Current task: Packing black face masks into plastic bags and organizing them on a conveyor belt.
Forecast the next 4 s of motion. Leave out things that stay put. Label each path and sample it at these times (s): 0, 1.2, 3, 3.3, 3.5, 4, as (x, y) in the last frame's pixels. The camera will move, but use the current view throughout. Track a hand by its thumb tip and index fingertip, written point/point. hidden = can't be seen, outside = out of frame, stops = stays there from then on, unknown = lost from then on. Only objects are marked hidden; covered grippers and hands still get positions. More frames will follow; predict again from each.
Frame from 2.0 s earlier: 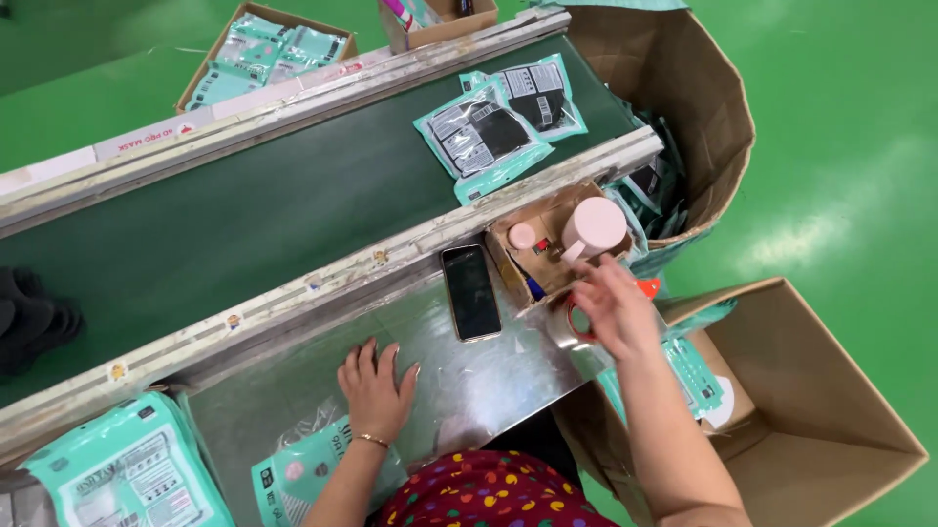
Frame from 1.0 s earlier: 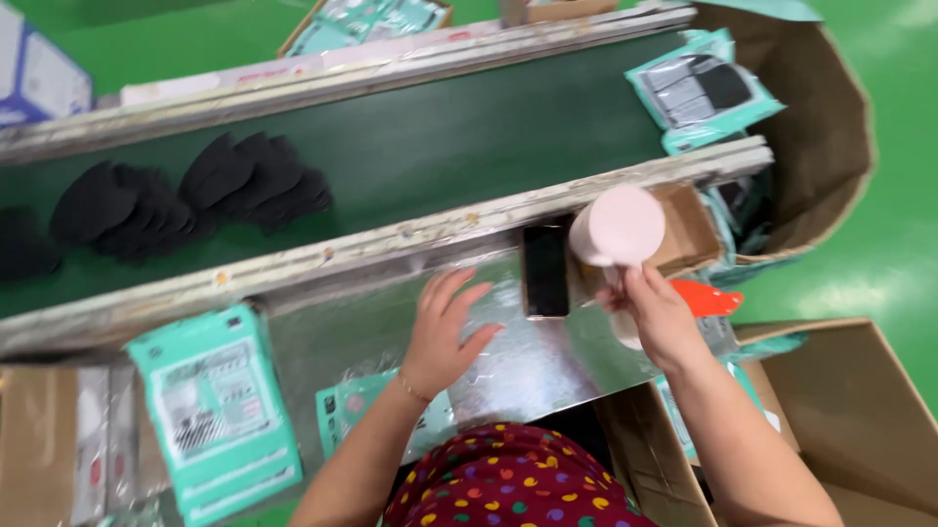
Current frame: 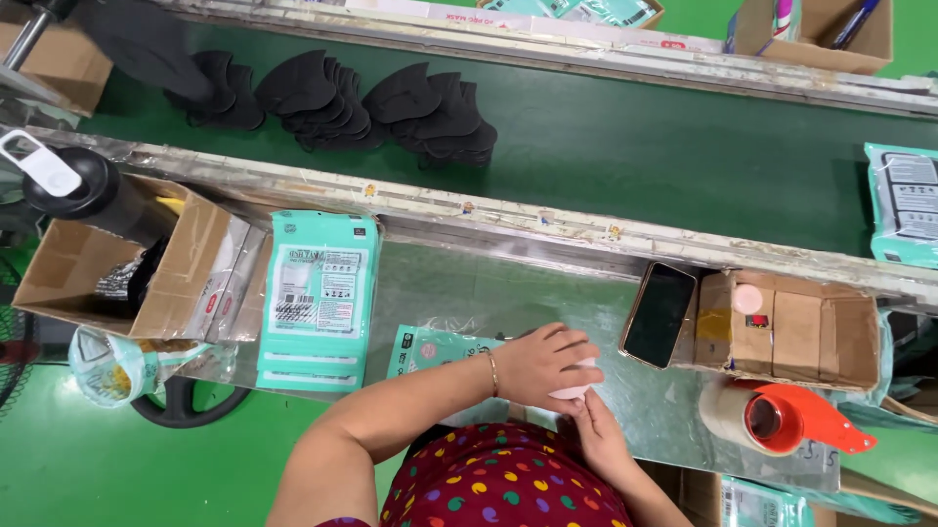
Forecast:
pink mug lid: (573, 375) (494, 320) (500, 322) stops
left hand: (578, 412)/(596, 378) (471, 297)/(501, 290) (479, 300)/(507, 290) stops

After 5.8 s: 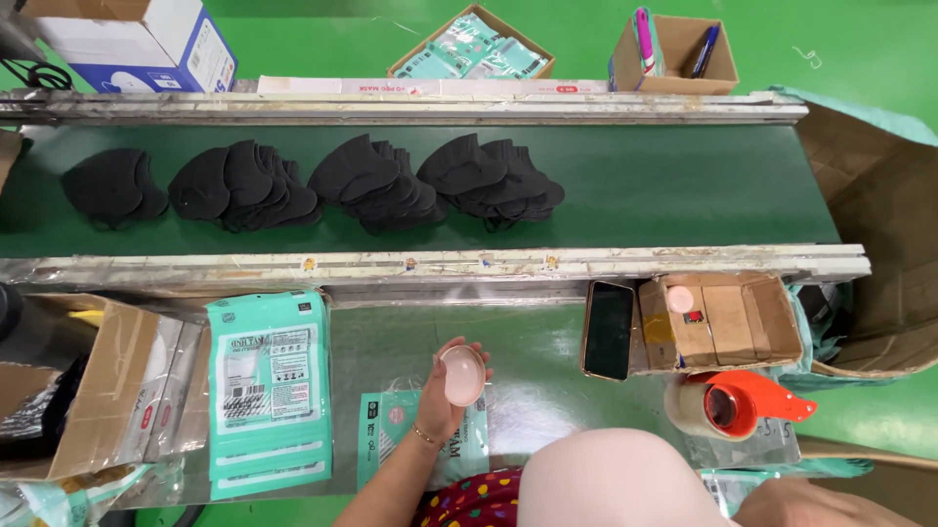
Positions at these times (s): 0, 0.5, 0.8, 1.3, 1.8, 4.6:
pink mug: hidden hidden hidden (562, 459) (552, 464) (597, 469)

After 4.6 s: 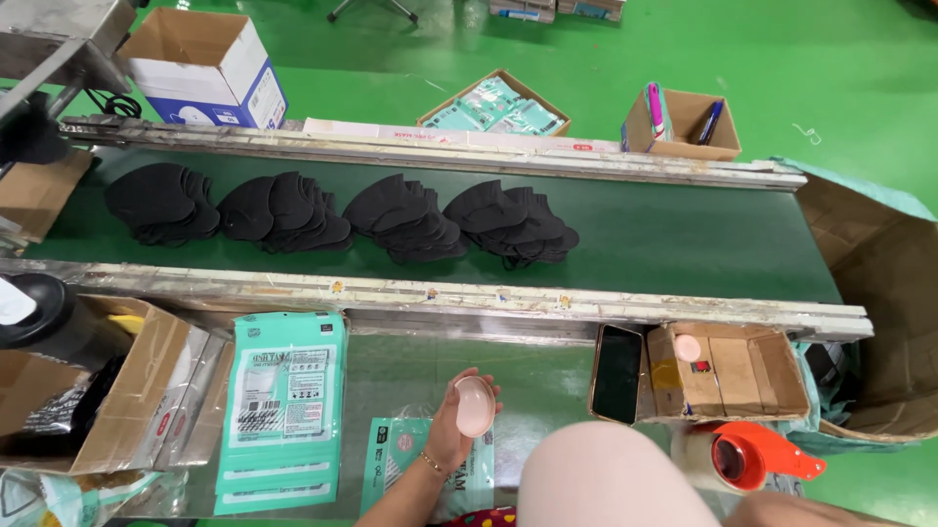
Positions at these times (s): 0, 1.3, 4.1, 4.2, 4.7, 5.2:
pink mug: (608, 479) (530, 452) hidden hidden hidden hidden
right hand: (914, 466)/(866, 424) (593, 484)/(576, 464) unknown

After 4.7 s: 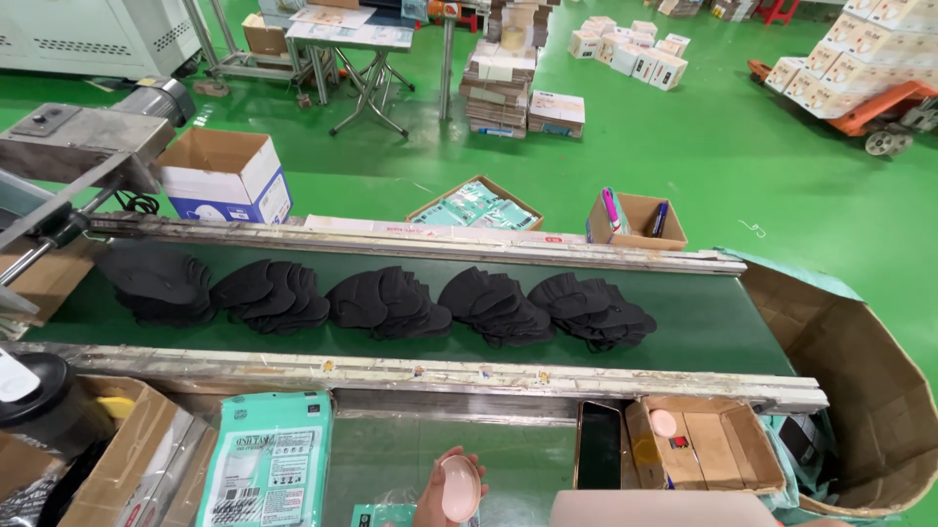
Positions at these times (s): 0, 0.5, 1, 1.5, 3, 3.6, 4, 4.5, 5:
pink mug: hidden hidden (555, 489) (700, 419) (706, 412) stops
pink mug lid: (459, 487) (467, 488) (555, 474) (702, 434) (712, 401) stops
stack of black face masks: (592, 309) (592, 309) (592, 309) (592, 309) (519, 489) (527, 459) (518, 441) (512, 451) (504, 462)
teal plastic mask bag: (270, 468) (270, 468) (270, 468) (270, 468) (270, 468) (320, 432) (424, 431) (408, 441) (425, 479)
left hand: (435, 463)/(458, 449) (441, 466)/(465, 443) (589, 516)/(578, 423) (623, 379)/(614, 319) (441, 459)/(457, 428) (335, 403)/(331, 403) (443, 457)/(450, 448) (447, 460)/(462, 449) (458, 421)/(453, 420)

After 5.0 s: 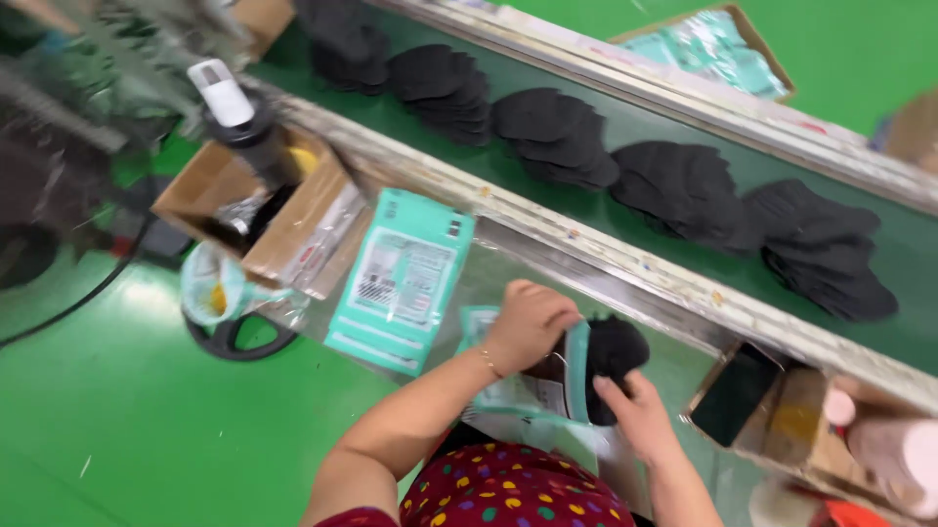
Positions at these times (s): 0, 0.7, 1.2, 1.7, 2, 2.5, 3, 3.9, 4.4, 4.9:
stack of black face masks: (604, 363) (574, 394) outside hidden hidden hidden hidden hidden hidden hidden
stack of black face masks: (821, 249) (821, 249) (821, 249) (873, 229) (663, 333) (588, 341) (611, 355) (621, 346) (553, 371) (549, 385)
teal plastic mask bag: (528, 363) (584, 385) outside hidden hidden hidden hidden hidden hidden hidden
teal plastic mask bag: (402, 274) (402, 274) (402, 274) (402, 274) (402, 274) (402, 274) (399, 269) (533, 342) (547, 385) (565, 382)
left hand: (583, 328)/(578, 324) (609, 366)/(604, 360) (574, 313)/(574, 276) (568, 353)/(574, 327) (599, 333)/(635, 323) (557, 360)/(581, 310) (418, 231)/(410, 220) (534, 362)/(546, 358) (563, 335)/(558, 337) (572, 355)/(565, 344)
right hand: (590, 389)/(590, 390) (602, 371)/(603, 365) (929, 348)/(916, 328) (834, 241)/(928, 223) (681, 373)/(704, 312) (573, 376)/(619, 315) (593, 385)/(598, 359) (589, 365)/(594, 352) (559, 403)/(556, 402) (581, 381)/(595, 347)

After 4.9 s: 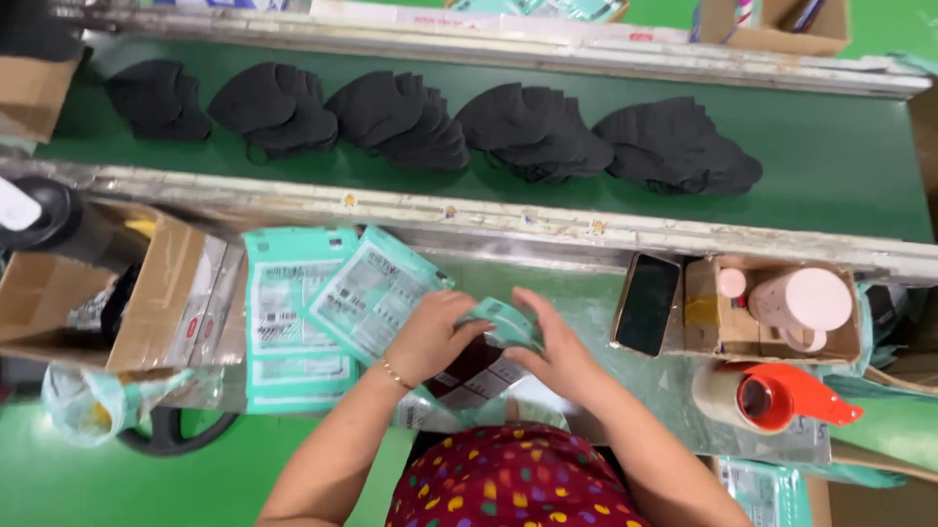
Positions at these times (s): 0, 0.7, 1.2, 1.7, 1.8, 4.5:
stack of black face masks: (472, 363) (472, 372) (650, 205) hidden hidden hidden
teal plastic mask bag: (481, 356) (442, 372) (634, 219) hidden hidden hidden
left hand: (490, 323)/(481, 315) (489, 332)/(483, 325) (190, 222)/(187, 209) (148, 221)/(144, 195) (146, 219)/(149, 198) (488, 443)/(493, 389)
right hand: (513, 343)/(514, 305) (507, 328)/(504, 320) (681, 254)/(678, 262) (797, 262)/(787, 263) (790, 269)/(779, 268) (614, 505)/(604, 522)

